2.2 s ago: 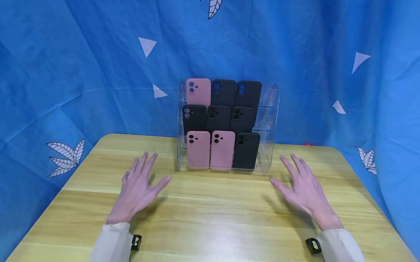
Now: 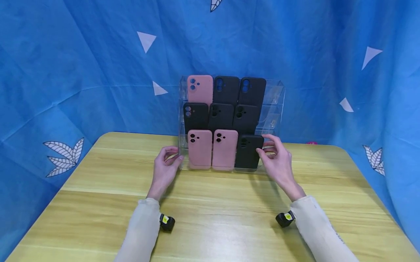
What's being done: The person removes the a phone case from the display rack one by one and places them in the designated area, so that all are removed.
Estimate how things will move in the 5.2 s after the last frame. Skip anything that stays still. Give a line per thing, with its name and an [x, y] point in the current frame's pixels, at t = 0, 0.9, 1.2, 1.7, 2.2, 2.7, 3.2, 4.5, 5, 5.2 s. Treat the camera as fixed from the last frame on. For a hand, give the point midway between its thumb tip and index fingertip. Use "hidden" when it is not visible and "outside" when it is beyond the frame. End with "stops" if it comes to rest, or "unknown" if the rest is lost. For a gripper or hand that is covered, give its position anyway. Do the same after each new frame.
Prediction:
black phone case: [249, 152] [253, 144] [251, 148] [241, 164] [230, 179] [220, 188] [214, 192] [203, 193] stops
right hand: [261, 142] [269, 134] [267, 136] [256, 148] [242, 161] [229, 169] [222, 174] [214, 176] [218, 174] [221, 168]

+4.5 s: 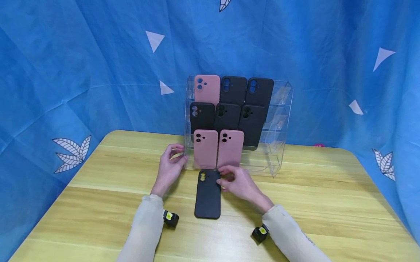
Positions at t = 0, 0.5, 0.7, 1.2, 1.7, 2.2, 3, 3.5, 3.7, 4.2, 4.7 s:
right hand: [219, 176] [223, 174] [226, 169] [237, 154] [244, 143] [241, 138] [243, 142] [243, 141] [245, 139] [246, 137] [246, 141]

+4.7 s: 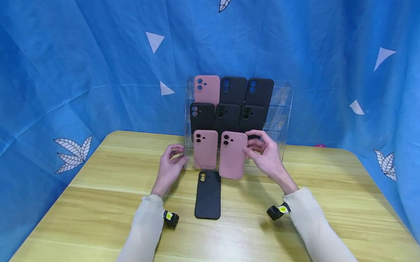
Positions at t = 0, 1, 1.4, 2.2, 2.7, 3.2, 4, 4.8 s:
pink phone case: [234, 155] [235, 177] [236, 183] [235, 191] [234, 194] stops
right hand: [246, 142] [245, 159] [246, 165] [244, 175] [242, 178] [242, 180] [243, 175] [236, 158]

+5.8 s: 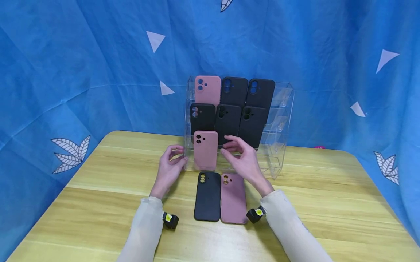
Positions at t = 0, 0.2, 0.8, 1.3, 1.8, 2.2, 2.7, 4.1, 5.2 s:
pink phone case: [205, 151] [205, 151] [205, 151] [205, 151] [206, 152] [207, 149] [211, 146] [226, 161] [242, 174]
right hand: [224, 144] [222, 142] [218, 139] [217, 142] [218, 142] [220, 139] [225, 136] [241, 148] [255, 157]

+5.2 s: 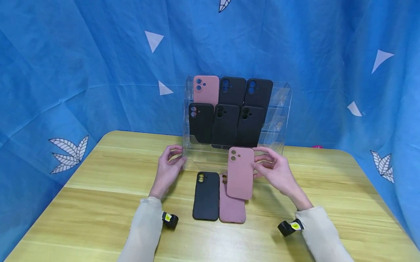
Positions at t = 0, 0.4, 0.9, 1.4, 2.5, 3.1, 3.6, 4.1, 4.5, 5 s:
pink phone case: [240, 173] [249, 179] [257, 184] [261, 191] [258, 199] stops
right hand: [254, 156] [262, 162] [269, 166] [272, 172] [265, 181] [263, 182] [265, 181] [271, 166] [269, 145] [265, 126]

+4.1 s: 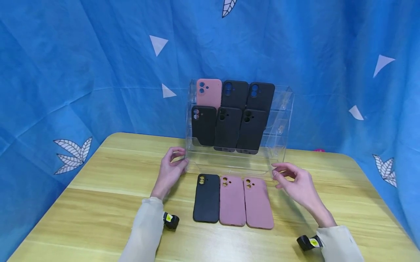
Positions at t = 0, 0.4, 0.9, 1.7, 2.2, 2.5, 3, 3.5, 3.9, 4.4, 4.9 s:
black phone case: [252, 131] [252, 131] [252, 131] [252, 131] [252, 132] [252, 133] [254, 130] [254, 129] [254, 136] [259, 147] [262, 158]
right hand: [273, 169] [271, 148] [267, 129] [264, 118] [265, 122] [265, 122] [266, 119] [268, 116] [268, 120] [271, 130] [273, 141]

